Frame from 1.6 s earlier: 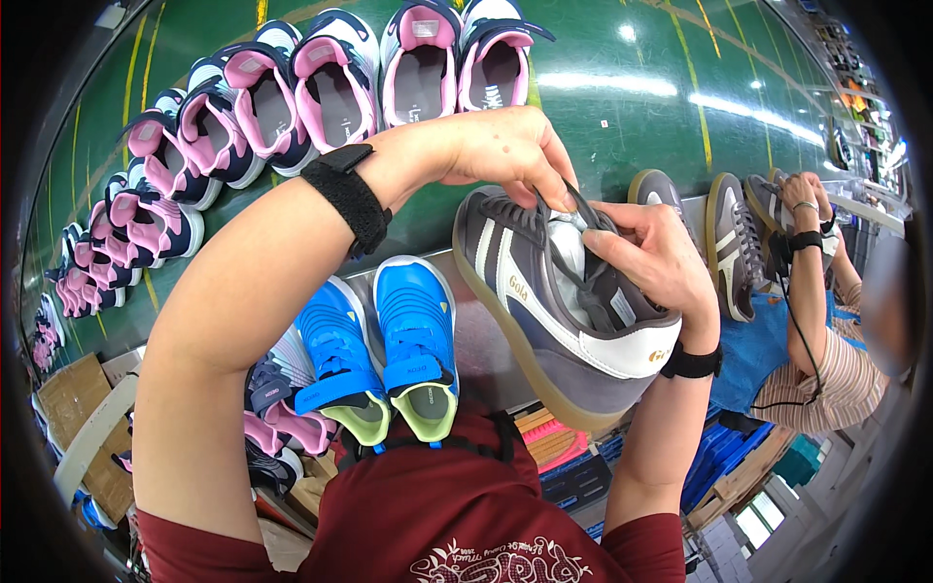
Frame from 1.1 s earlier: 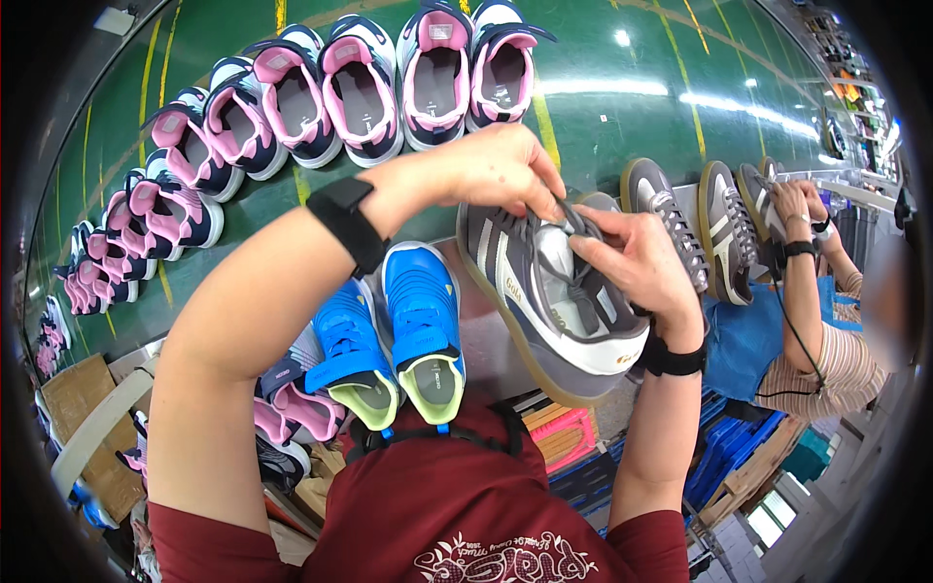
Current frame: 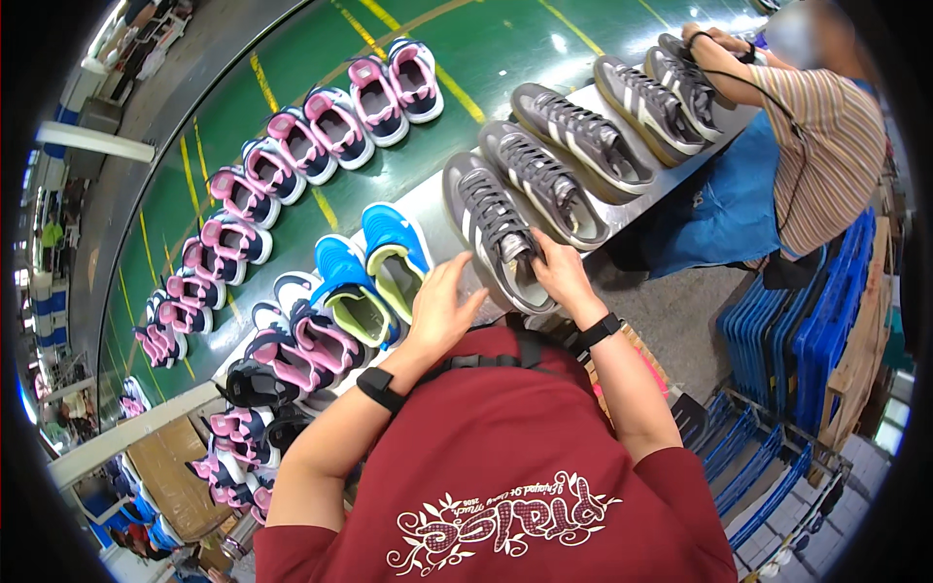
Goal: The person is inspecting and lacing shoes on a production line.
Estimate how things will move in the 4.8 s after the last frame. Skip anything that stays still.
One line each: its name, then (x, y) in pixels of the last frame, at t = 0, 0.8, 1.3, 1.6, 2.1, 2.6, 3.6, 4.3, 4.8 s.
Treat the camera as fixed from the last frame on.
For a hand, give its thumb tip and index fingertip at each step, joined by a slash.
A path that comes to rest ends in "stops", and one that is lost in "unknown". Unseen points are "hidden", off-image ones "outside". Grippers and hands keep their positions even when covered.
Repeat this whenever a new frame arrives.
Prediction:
gray sneaker with white stripes: (496, 233) (501, 233) (531, 196) (524, 199) (505, 218) (443, 237) (413, 252) (421, 244) (422, 247)
gray sneaker with white stripes: (580, 140) (575, 139) (606, 135) (605, 136) (622, 116) (495, 180) (488, 196) (489, 211) (486, 205)
gray sneaker with white stripes: (544, 182) (544, 182) (567, 176) stops
left hand: (483, 292)/(469, 255) (506, 275)/(452, 246) (541, 249)/(484, 213) (544, 256)/(484, 214) (499, 262)/(466, 214) (456, 280)/(412, 236) (446, 292)/(403, 250) (444, 290)/(406, 245) (445, 286)/(407, 243)
right hand: (536, 257)/(532, 228) (609, 187)/(608, 174) (626, 192)/(633, 189) (630, 202)/(636, 183) (634, 206)/(638, 184) (517, 263)/(527, 243) (498, 273)/(504, 258) (549, 290)/(549, 274) (509, 250)/(523, 240)

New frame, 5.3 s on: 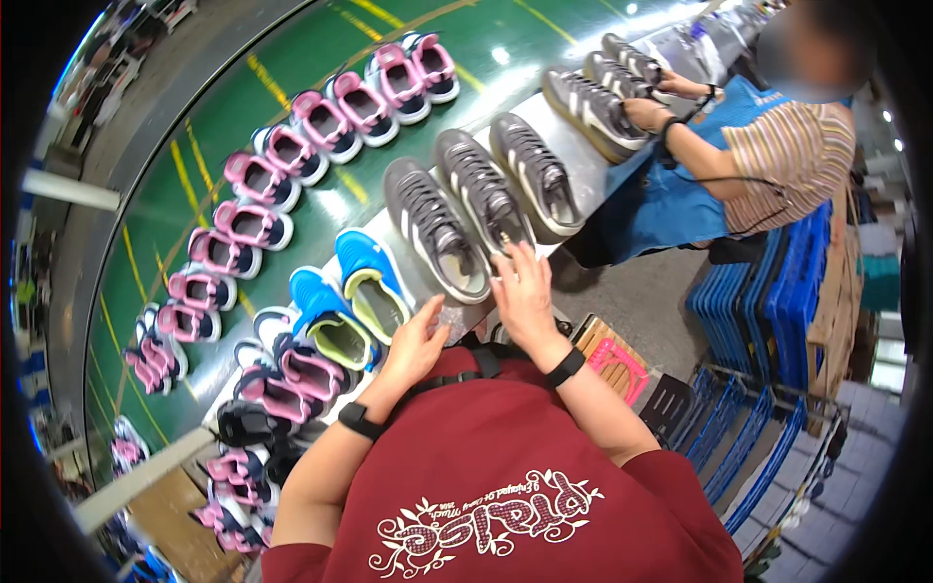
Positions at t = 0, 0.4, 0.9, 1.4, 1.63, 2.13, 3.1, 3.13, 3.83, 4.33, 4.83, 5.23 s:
left hand: (446, 327)/(437, 295) (441, 329)/(444, 308) (446, 342)/(452, 323) (436, 343)/(441, 323) (444, 348)/(448, 329) (463, 343)/(464, 324) (443, 348)/(429, 308) (442, 348)/(426, 306) (424, 350)/(415, 307) (411, 348)/(399, 300) (421, 352)/(413, 321) (643, 458)/(632, 436)
right hand: (490, 284)/(499, 256) (475, 307)/(479, 272) (475, 307)/(482, 281) (475, 309)/(481, 282) (483, 314)/(486, 282) (502, 348)/(503, 332) (534, 370)/(536, 354) (536, 369)/(539, 354) (508, 481)/(508, 480) (515, 490)/(516, 487) (568, 519)/(560, 521) (611, 512)/(603, 516)

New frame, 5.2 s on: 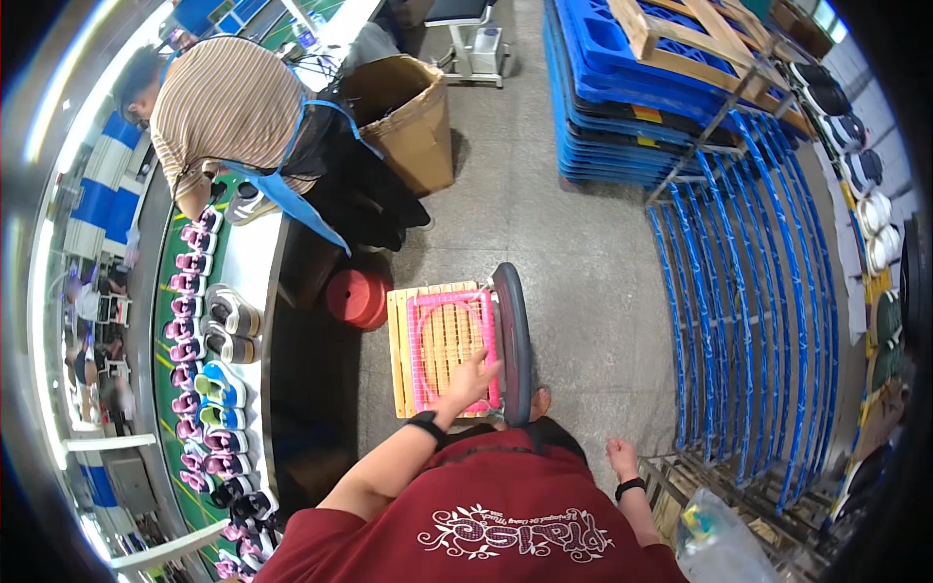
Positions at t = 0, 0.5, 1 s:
left hand: (502, 365)/(485, 350) (522, 326)/(485, 318) (520, 338)/(501, 336)
right hand: (613, 438)/(610, 447) (673, 364)/(673, 366) (593, 211)/(590, 213)

